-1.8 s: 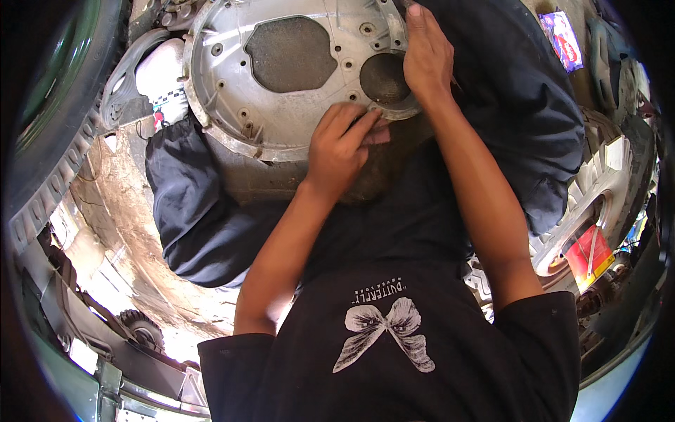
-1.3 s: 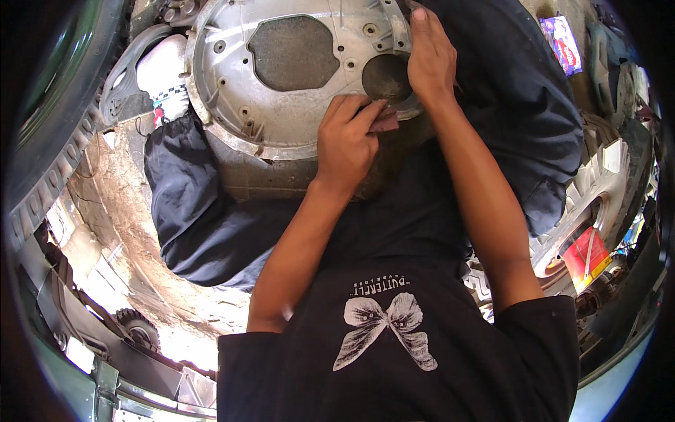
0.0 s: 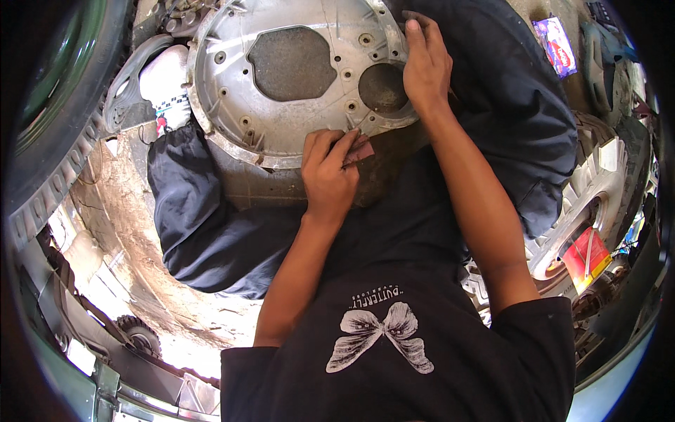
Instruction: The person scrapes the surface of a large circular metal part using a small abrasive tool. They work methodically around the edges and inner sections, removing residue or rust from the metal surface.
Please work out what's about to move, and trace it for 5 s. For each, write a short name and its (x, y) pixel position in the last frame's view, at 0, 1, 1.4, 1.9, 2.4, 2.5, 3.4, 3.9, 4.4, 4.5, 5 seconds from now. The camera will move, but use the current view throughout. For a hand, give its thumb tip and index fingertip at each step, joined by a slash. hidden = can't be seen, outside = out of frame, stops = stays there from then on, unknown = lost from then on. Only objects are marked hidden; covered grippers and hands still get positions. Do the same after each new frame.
folded reddish-brown sandpaper: (360, 150) (343, 156) (340, 167) (338, 168) (340, 160) (363, 146) (336, 172) (349, 165) (361, 153) (371, 143) (357, 152)
left hand: (351, 152)/(357, 128) (335, 159)/(343, 137) (339, 165)/(341, 147) (337, 166)/(340, 147) (332, 162)/(336, 142) (345, 155)/(352, 133) (328, 175)/(336, 151) (344, 166)/(353, 144) (349, 156)/(360, 137) (356, 151)/(367, 129) (341, 157)/(353, 134)

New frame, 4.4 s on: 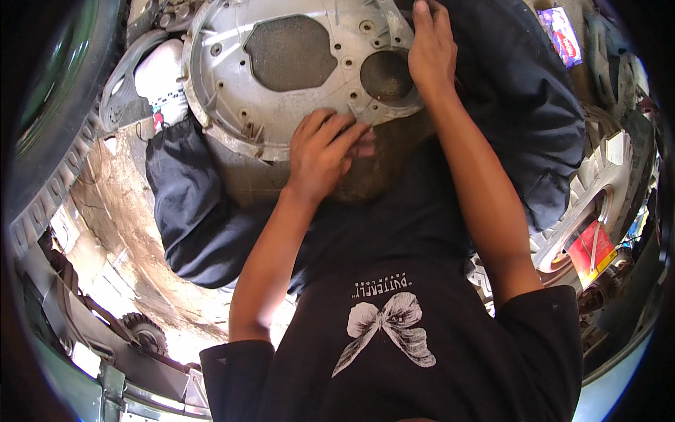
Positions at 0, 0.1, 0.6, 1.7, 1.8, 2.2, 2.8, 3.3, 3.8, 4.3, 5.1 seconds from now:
folded reddish-brown sandpaper: (364, 143) (374, 133) (360, 143) (378, 118) (372, 129) (379, 122) (383, 121) (380, 131) (375, 132) (371, 137) (393, 129)
left hand: (352, 147)/(363, 127) (359, 141)/(370, 119) (344, 148)/(356, 124) (357, 127)/(370, 105) (353, 134)/(367, 111) (356, 131)/(373, 106) (366, 129)/(376, 105) (361, 141)/(370, 114) (358, 139)/(369, 115) (351, 145)/(361, 122) (375, 135)/(386, 115)
right hand: (423, 4)/(422, 1) (424, 3)/outside (425, 6)/(423, 3) (424, 3)/(423, 1) (426, 5)/(422, 3) (432, 4)/(424, 0) (433, 2)/outside (426, 6)/(427, 6) (418, 5)/(420, 5) (415, 9)/(420, 8) (400, 8)/(419, 2)

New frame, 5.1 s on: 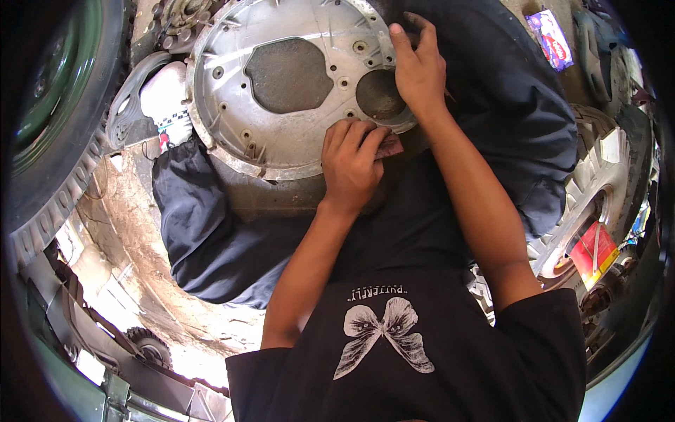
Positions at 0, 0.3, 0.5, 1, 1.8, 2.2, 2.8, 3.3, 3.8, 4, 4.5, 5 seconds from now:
folded reddish-brown sandpaper: (389, 146) (314, 186) (261, 167) (292, 154) (295, 143) (291, 136) (330, 152) (338, 160) (328, 164) (320, 165) (325, 165) (336, 162)
left hand: (372, 153)/(382, 133) (312, 182)/(308, 168) (263, 165)/(259, 158) (279, 156)/(277, 142) (281, 151)/(274, 145) (285, 155)/(279, 146) (268, 132)/(259, 120) (269, 118)/(273, 120) (263, 122)/(271, 127) (266, 125)/(274, 128) (263, 132)/(273, 133) (257, 131)/(271, 134)
right hand: (391, 27)/(410, 19) (391, 30)/(412, 18) (377, 43)/(388, 19) (298, 154)/(295, 138) (291, 148)/(290, 140) (290, 154)/(287, 144) (336, 156)/(332, 147) (349, 161)/(333, 156) (335, 166)/(322, 160) (329, 165)/(316, 161) (336, 166)/(321, 160) (347, 163)/(332, 156)

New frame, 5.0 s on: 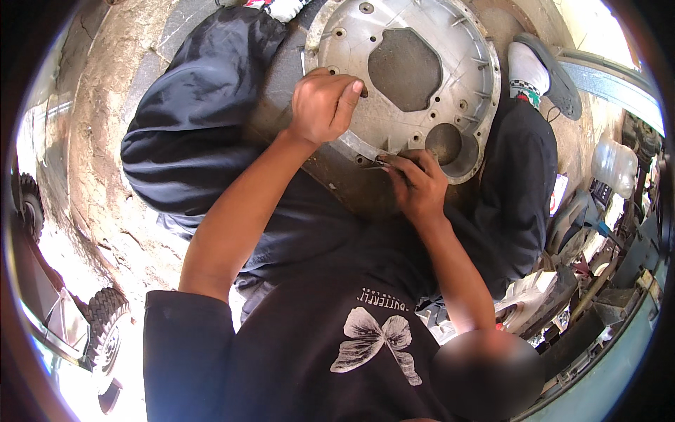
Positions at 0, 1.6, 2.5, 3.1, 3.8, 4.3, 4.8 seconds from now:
folded reddish-brown sandpaper: (382, 161) (383, 167) (375, 159) (347, 141) (357, 150) (355, 135) (385, 144)
left hand: (361, 84)/(358, 95) (353, 87)/(357, 100) (349, 71)/(357, 88) (373, 86)/(362, 81) (372, 83)/(358, 81) (373, 75)/(358, 73) (304, 48)/(311, 47)
right hand: (386, 168)/(387, 155) (388, 172)/(389, 161) (376, 165)/(375, 155) (346, 144)/(346, 135) (355, 152)/(356, 142) (346, 134)/(349, 127) (374, 143)/(380, 133)

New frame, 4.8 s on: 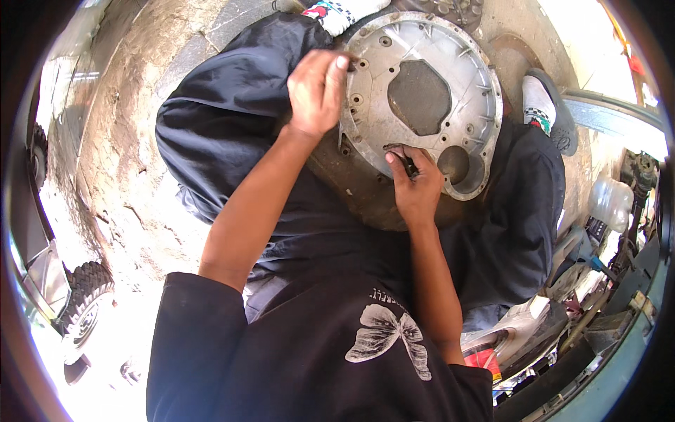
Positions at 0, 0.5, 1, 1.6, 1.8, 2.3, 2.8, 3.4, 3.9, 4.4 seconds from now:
folded reddish-brown sandpaper: (401, 156) (356, 118) (352, 108) (348, 100) (354, 114) (346, 102) (358, 126) (348, 105) (360, 130) (358, 126)
left hand: (346, 59)/(350, 60) (358, 56)/(347, 44) (362, 63)/(350, 47) (361, 61)/(347, 46) (360, 64)/(347, 48) (359, 60)/(345, 46) (361, 62)/(349, 48) (365, 58)/(352, 45) stops
right hand: (391, 154)/(397, 147) (348, 119)/(349, 109) (347, 115)/(348, 106) (347, 107)/(349, 97) (350, 115)/(352, 105) (344, 110)/(344, 101) (351, 123)/(353, 115) (346, 114)/(346, 105) (355, 133)/(357, 124) (352, 128)/(354, 119)

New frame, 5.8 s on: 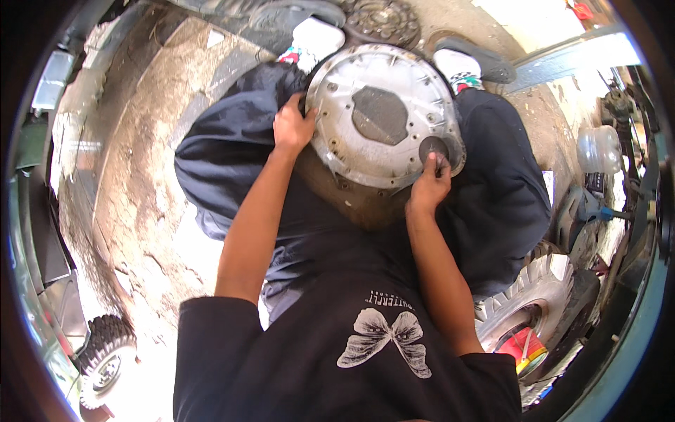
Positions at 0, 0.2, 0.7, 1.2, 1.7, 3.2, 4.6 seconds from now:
round aluminium bell housing: (381, 118) (379, 122) (364, 109) (376, 106) (389, 121) (362, 114) (347, 84)
folded reddish-brown sandpaper: (438, 164) (436, 158) (420, 108) (425, 107) (544, 138) (449, 118) (438, 79)
left hand: (314, 110)/(301, 95) (308, 121)/(294, 108) (309, 134)/(287, 127) (307, 121)/(287, 108) (428, 35)/(401, 10) (316, 68)/(296, 68) (288, 55)/(273, 49)
right hand: (429, 151)/(430, 153) (429, 147)/(433, 150) (426, 110)/(433, 111) (420, 103)/(428, 103) (543, 135)/(541, 130) (452, 109)/(451, 110) (439, 74)/(436, 72)

